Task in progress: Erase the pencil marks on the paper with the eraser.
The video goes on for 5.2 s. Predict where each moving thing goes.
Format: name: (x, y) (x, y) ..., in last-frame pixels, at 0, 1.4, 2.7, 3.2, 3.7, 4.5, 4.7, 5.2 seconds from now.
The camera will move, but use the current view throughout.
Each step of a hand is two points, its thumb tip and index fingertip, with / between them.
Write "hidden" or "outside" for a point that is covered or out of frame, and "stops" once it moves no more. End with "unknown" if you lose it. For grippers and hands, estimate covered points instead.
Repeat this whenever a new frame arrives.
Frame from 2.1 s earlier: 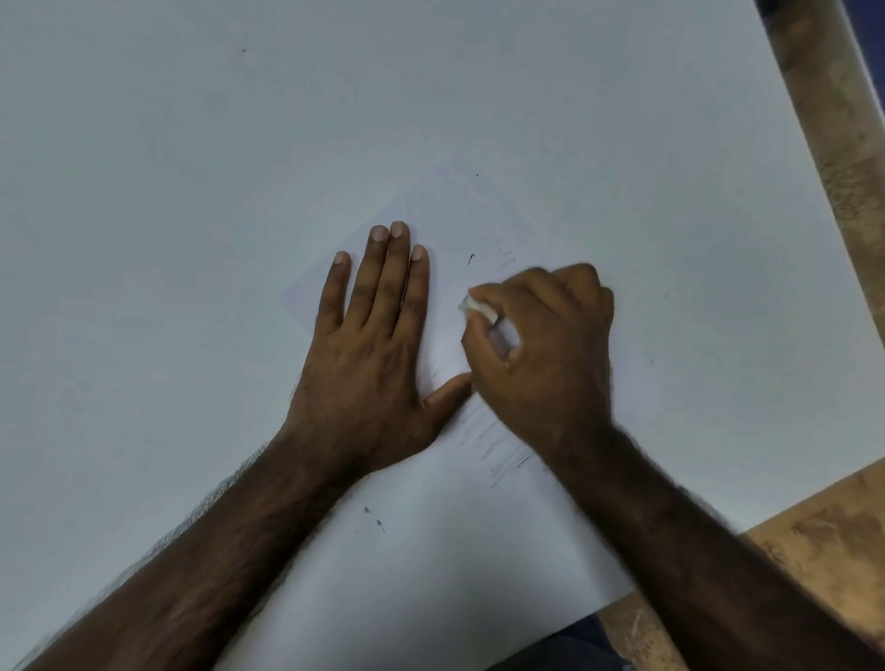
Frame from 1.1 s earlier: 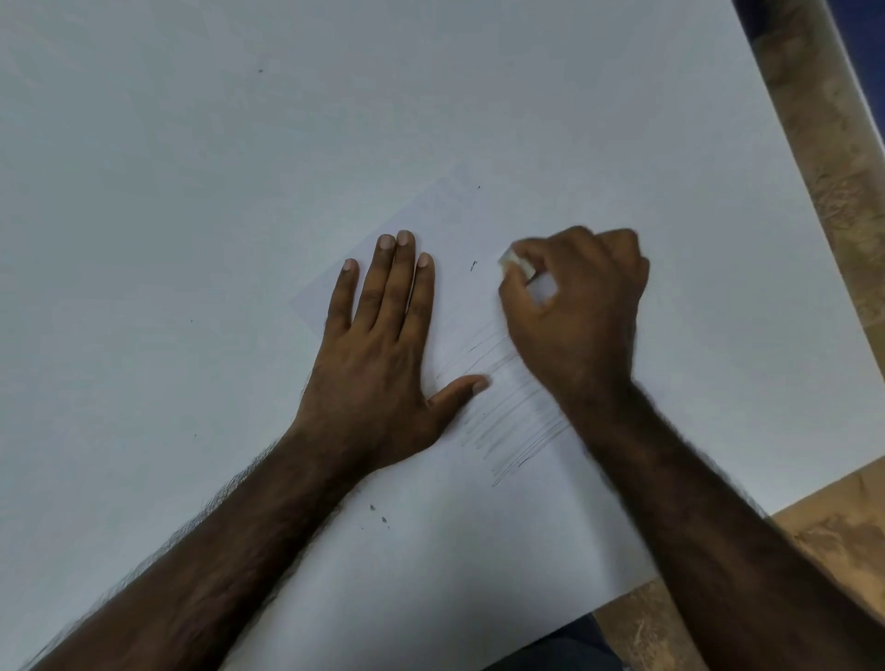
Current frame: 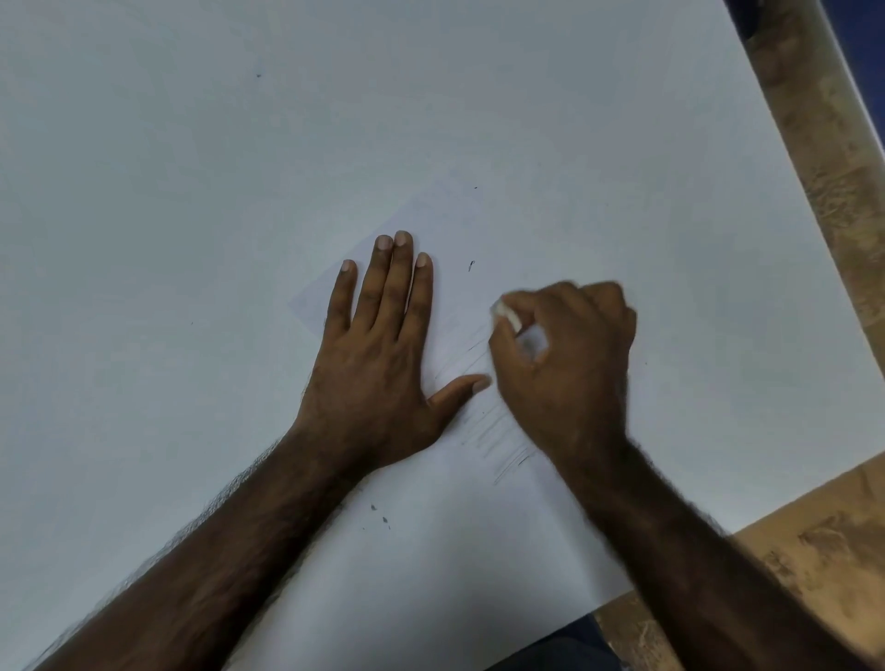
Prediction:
small white eraser: (506, 315) (468, 306) (536, 258) (535, 286) (528, 321) (495, 294) (512, 257) (512, 258)
left hand: (479, 366)/(415, 255) (474, 365)/(414, 257) (480, 368)/(415, 254) (479, 368)/(415, 255) (478, 368)/(414, 253) (479, 368)/(415, 253) (480, 369)/(416, 253) (432, 417)/(333, 307)
right hand: (512, 317)/(510, 310) (471, 304)/(472, 292) (544, 264)/(540, 259) (541, 294)/(539, 285) (536, 322)/(538, 315) (501, 295)/(502, 285) (518, 255)/(520, 248) (518, 255)/(520, 253)

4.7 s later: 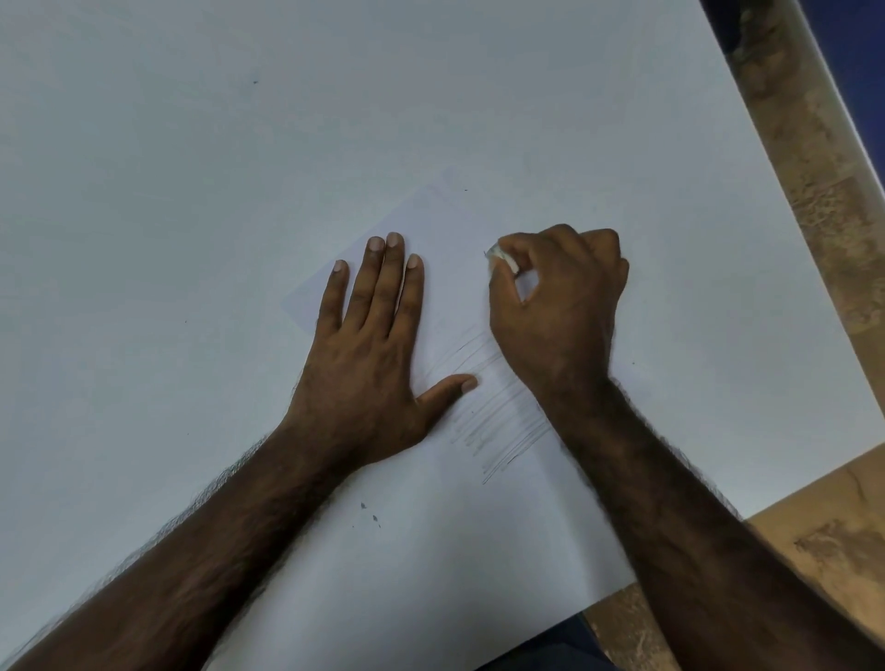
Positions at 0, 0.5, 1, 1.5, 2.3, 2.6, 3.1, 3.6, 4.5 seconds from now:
small white eraser: (502, 259) (501, 259) (431, 359) (463, 313) (455, 307) (393, 389) (411, 348) (431, 305) (428, 294)
left hand: (470, 368)/(408, 253) (423, 415)/(325, 307) (433, 432)/(331, 303) (440, 437)/(331, 298) (439, 435)/(332, 299) (420, 415)/(332, 303) (435, 430)/(333, 303) (439, 435)/(334, 302) (438, 438)/(334, 302)
right hand: (508, 256)/(510, 250) (508, 256)/(509, 255) (435, 361)/(432, 352) (469, 311)/(470, 310) (459, 309)/(460, 304) (394, 391)/(396, 374) (409, 353)/(410, 340) (435, 307)/(435, 300) (433, 294)/(438, 288)

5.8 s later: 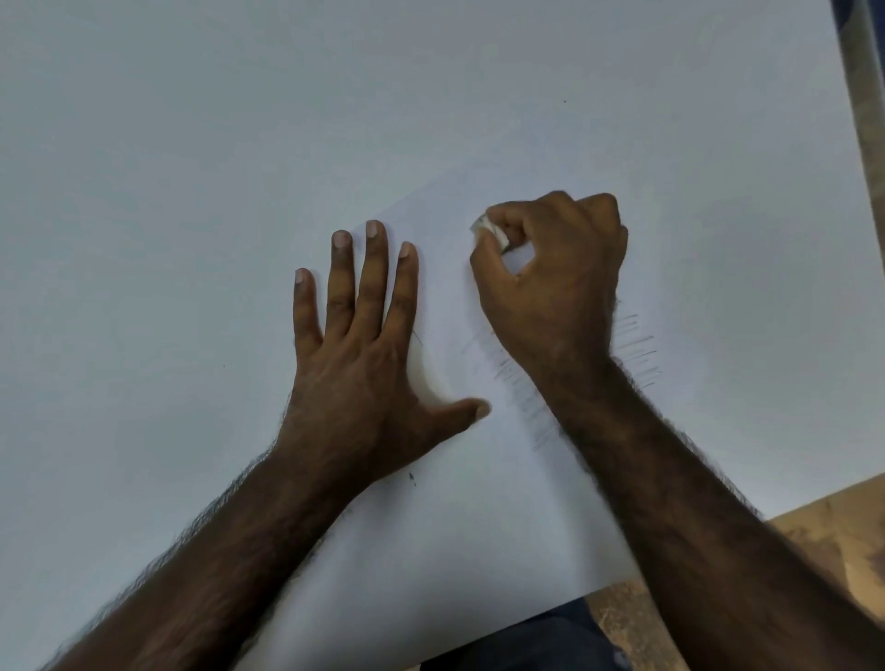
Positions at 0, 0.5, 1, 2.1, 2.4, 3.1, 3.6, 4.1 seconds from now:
small white eraser: (489, 231) (524, 288) (522, 311) (457, 376) (494, 327) (514, 287) (476, 317) (464, 383)
white paper sheet with pencil marks: (523, 284) (519, 304) (522, 338) (508, 316) stops
left hand: (489, 402)/(402, 245) (480, 390)/(403, 256) (518, 439)/(408, 303) (516, 435)/(404, 306) (521, 442)/(400, 303) (522, 444)/(402, 301) (523, 441)/(403, 304) (517, 438)/(404, 303)
right hand: (488, 226)/(493, 224) (529, 288)/(533, 296) (527, 311)/(534, 311) (464, 375)/(460, 361) (498, 330)/(496, 324) (528, 284)/(523, 283) (477, 323)/(476, 312) (468, 382)/(466, 368)

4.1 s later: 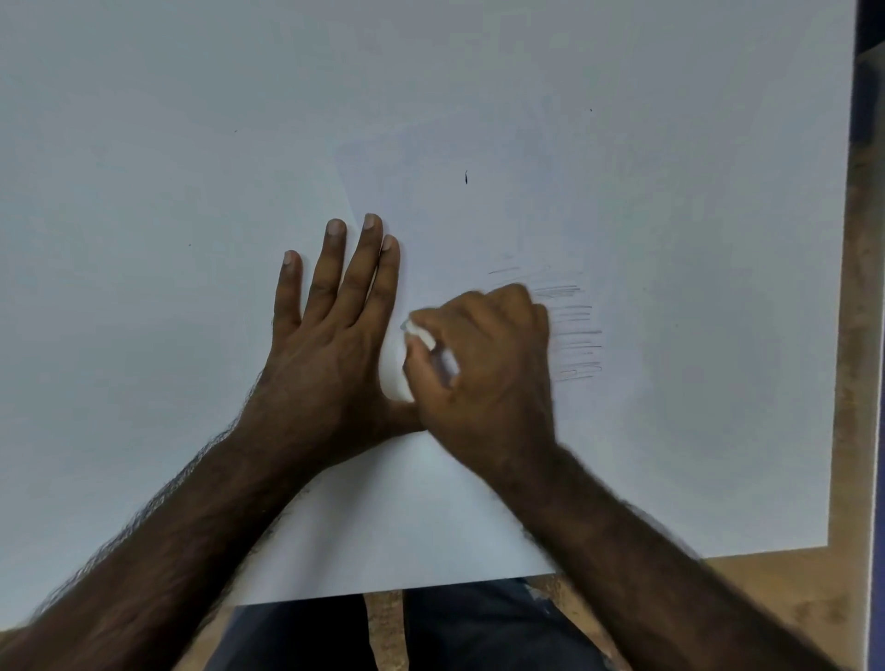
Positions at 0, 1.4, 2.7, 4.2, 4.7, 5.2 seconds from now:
small white eraser: (419, 333) (500, 240) (489, 277) (518, 261) (459, 294) (440, 306)
right hand: (423, 333)/(426, 320) (508, 240)/(503, 241) (489, 281)/(486, 277) (518, 262)/(518, 259) (462, 292)/(467, 287) (442, 302)/(450, 297)

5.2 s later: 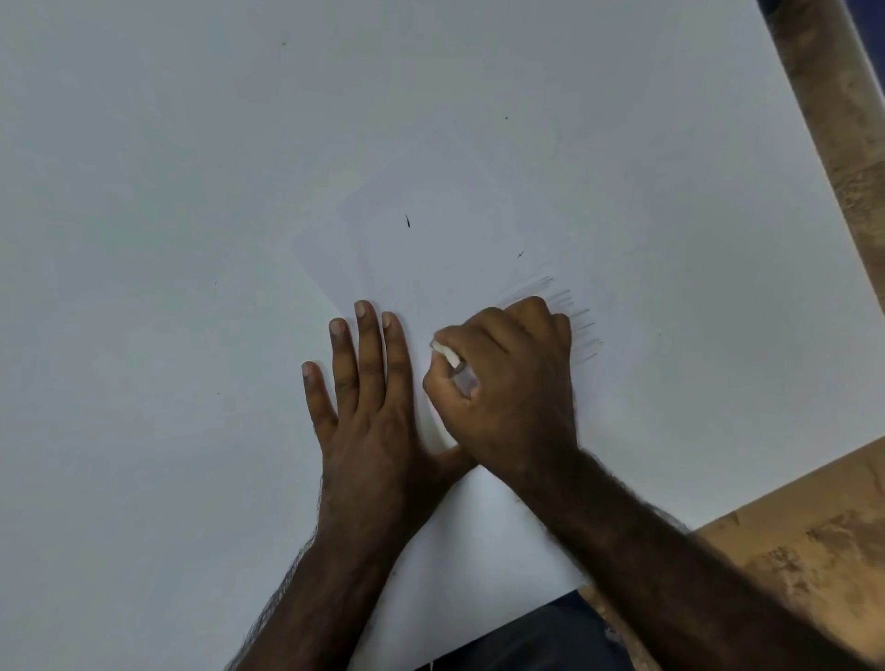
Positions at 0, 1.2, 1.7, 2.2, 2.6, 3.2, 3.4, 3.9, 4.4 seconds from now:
small white eraser: (447, 354) (508, 278) (501, 310) (460, 336) (477, 317) (444, 367) (528, 294) (524, 284) (539, 276)
left hand: (498, 435)/(385, 318) (503, 437)/(382, 314) (486, 408)/(402, 288) (476, 405)/(397, 285) (494, 420)/(398, 287) (475, 405)/(396, 291) (494, 432)/(397, 288) stops
right hand: (447, 350)/(452, 342) (508, 274)/(513, 275) (503, 311)/(507, 301) (459, 335)/(460, 326) (476, 319)/(477, 320) (440, 368)/(449, 361) (531, 292)/(532, 294) (527, 284)/(527, 287) (542, 270)/(544, 282)

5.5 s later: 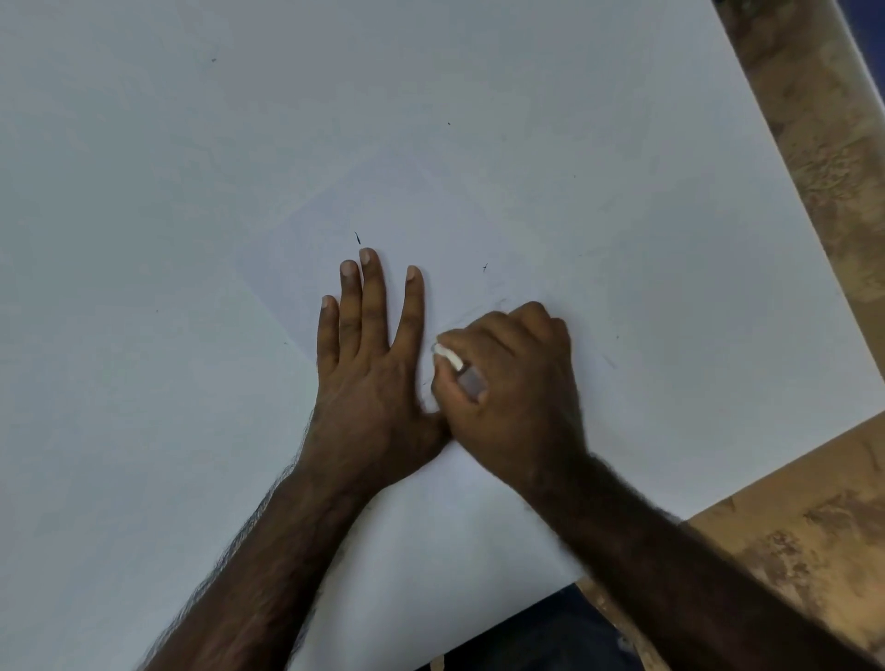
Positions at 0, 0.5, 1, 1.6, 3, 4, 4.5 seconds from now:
small white eraser: (448, 357) (477, 318) (506, 271) (444, 351) (470, 298) (431, 336) (418, 351)
white paper sheet with pencil marks: (431, 304) (430, 304) (430, 304) (430, 304) (412, 313) stops
left hand: (479, 378)/(408, 268) (492, 391)/(407, 269) (494, 400)/(408, 265) (479, 389)/(407, 266) (455, 443)/(358, 306) (450, 446)/(356, 308) (446, 442)/(350, 306)
right hand: (451, 353)/(453, 345) (475, 318)/(478, 313) (509, 268)/(509, 269) (445, 350)/(454, 344) (473, 296)/(478, 294) (432, 339)/(434, 330) (418, 353)/(421, 345)

